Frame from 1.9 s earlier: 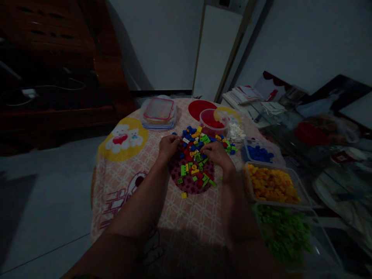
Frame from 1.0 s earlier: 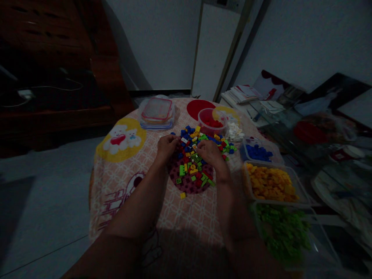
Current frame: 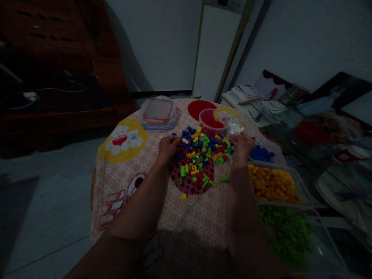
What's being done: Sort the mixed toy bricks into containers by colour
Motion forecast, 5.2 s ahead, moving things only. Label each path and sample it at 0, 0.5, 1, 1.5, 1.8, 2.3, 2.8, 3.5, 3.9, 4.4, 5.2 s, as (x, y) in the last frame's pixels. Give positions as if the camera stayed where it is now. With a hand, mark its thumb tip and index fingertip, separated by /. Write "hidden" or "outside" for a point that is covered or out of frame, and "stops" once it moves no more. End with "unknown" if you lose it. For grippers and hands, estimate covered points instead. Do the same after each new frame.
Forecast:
right hand: (234, 133)/(239, 133) (197, 149)/(195, 150) (208, 154)/(204, 154) (193, 155)/(192, 156) (194, 156)/(193, 156) (195, 157)/(195, 157) (198, 154)/(196, 154) (232, 133)/(237, 131) (223, 136)/(222, 134) (227, 139)/(228, 129) (194, 156)/(191, 159)

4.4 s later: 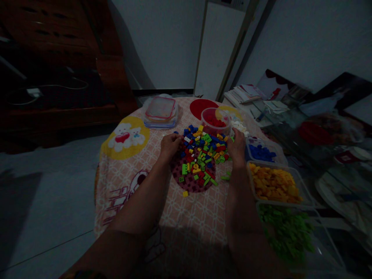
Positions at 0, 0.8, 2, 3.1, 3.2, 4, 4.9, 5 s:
right hand: (229, 139)/(230, 128) (195, 155)/(193, 158) (237, 134)/(240, 132) (196, 158)/(193, 159) (196, 158)/(194, 160) (234, 132)/(237, 129) (208, 147)/(203, 149) (214, 151)/(211, 156)

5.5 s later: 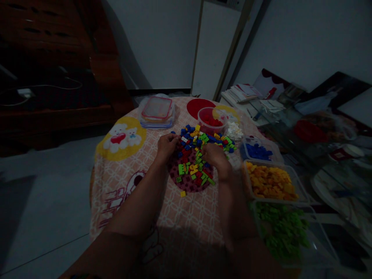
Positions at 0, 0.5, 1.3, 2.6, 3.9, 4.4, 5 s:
right hand: (206, 156)/(202, 155) (223, 133)/(224, 133) (209, 161)/(211, 164) (247, 137)/(248, 130) (197, 154)/(194, 153) (203, 150)/(200, 151) (200, 146)/(200, 143)

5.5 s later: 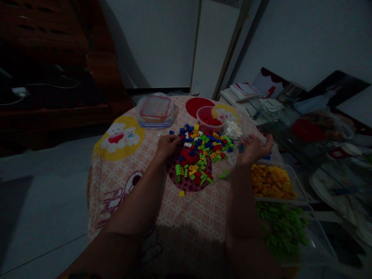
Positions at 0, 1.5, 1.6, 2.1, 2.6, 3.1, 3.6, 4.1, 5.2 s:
right hand: (255, 137)/(267, 131) (247, 132)/(248, 130) (258, 134)/(264, 130) (201, 141)/(200, 146) (190, 154)/(192, 157) (203, 142)/(204, 140) (253, 135)/(258, 130) (186, 153)/(183, 154) (220, 127)/(222, 131)

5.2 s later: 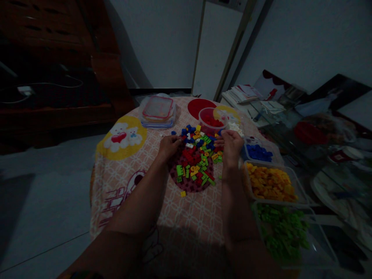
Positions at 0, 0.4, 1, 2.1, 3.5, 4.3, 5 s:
small white brick: hidden (198, 140) (198, 140) (233, 131) hidden hidden hidden
left hand: (180, 141)/(183, 143) (181, 141)/(183, 142) (181, 140)/(183, 142) (181, 140)/(183, 142) (182, 140)/(183, 142) (181, 141)/(183, 143) (184, 158)/(187, 153)
right hand: (222, 128)/(224, 132) (266, 136)/(274, 133) (198, 143)/(197, 138) (236, 133)/(239, 129) (188, 151)/(189, 150) (235, 134)/(239, 134) (231, 135)/(231, 135)

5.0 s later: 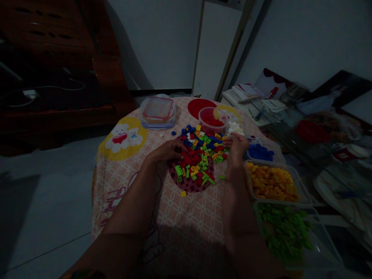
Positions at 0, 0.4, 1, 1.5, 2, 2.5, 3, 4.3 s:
red brick: (184, 153) (185, 152) (186, 139) hidden hidden hidden hidden hidden
left hand: (184, 158)/(187, 153) (185, 153)/(182, 152) (188, 139)/(183, 141) (202, 122)/(201, 119) (190, 153)/(190, 152) (196, 149)/(198, 146) (208, 124)/(206, 118) (174, 107)/(175, 107)
right hand: (231, 135)/(231, 134) (230, 136)/(229, 134) (227, 138)/(224, 142) (229, 139)/(226, 142) (228, 139)/(225, 142) (228, 139)/(225, 143) (228, 140)/(226, 143) (193, 165)/(189, 163)

